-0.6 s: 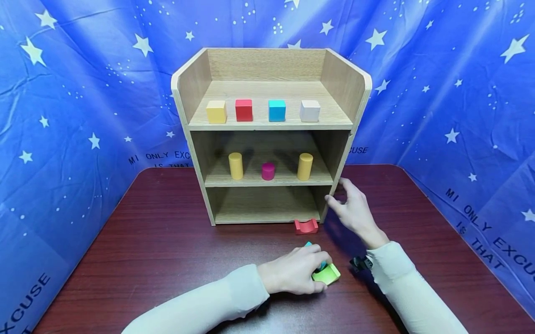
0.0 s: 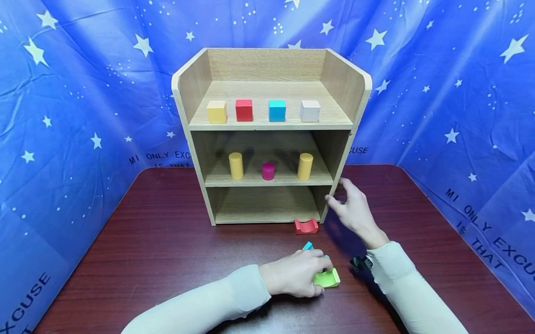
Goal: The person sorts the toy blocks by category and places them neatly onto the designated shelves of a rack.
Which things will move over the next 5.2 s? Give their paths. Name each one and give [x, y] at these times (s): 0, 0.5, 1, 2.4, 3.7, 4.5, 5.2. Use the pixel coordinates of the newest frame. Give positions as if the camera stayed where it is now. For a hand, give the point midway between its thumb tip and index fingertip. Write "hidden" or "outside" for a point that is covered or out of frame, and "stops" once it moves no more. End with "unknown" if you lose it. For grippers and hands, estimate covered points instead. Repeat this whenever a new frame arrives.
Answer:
green arch block: [328, 278] [328, 279] [326, 281] [307, 252] [295, 211] [299, 208] [301, 209]
left hand: [331, 284] [330, 284] [329, 284] [311, 256] [300, 211] [303, 210] [305, 210]

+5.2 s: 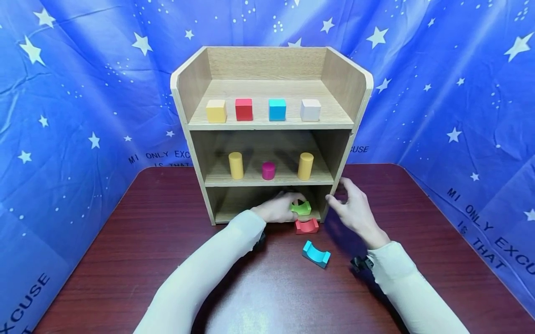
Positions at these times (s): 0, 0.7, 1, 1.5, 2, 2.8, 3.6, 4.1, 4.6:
left hand: [305, 210] [304, 209] [303, 208] [300, 209] [305, 218] [315, 241] [324, 258] stops

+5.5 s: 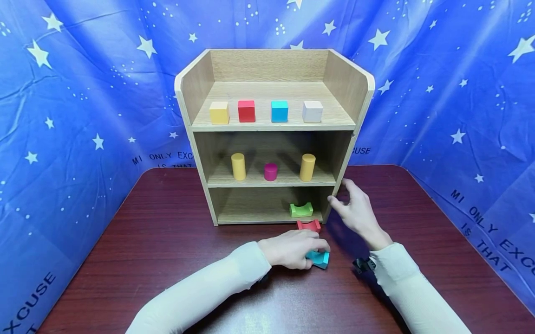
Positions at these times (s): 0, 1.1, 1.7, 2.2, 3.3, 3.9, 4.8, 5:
blue arch block: [318, 259] [300, 248] [289, 239] [280, 225] [274, 211] stops
left hand: [324, 259] [305, 249] [296, 239] [287, 226] [281, 212] [279, 212] stops

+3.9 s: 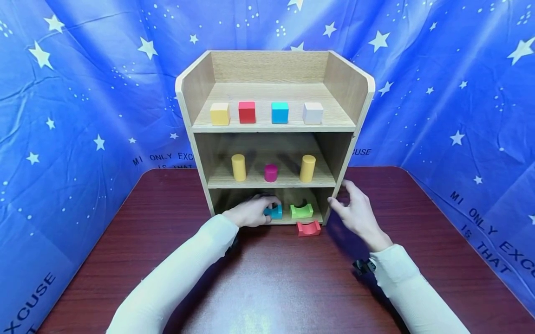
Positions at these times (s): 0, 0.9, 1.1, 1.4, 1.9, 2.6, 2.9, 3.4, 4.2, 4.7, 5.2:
left hand: [279, 213] [277, 211] [276, 211] [275, 213] [284, 222] [301, 231] [307, 231] [310, 230] [309, 232] [313, 234] [313, 236]

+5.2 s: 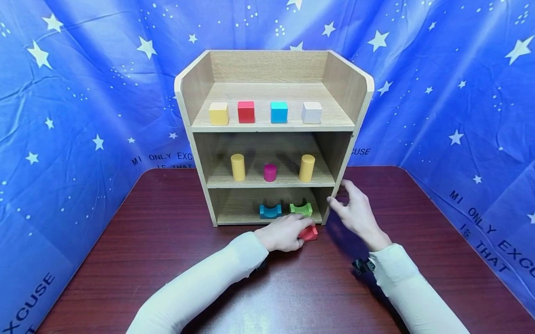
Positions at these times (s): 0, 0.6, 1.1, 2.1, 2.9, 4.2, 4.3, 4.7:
red arch block: [308, 233] [308, 234] [308, 234] [297, 241] [272, 240] [247, 217] stops
left hand: [312, 236] [312, 237] [312, 237] [302, 242] [278, 242] [250, 219] stops

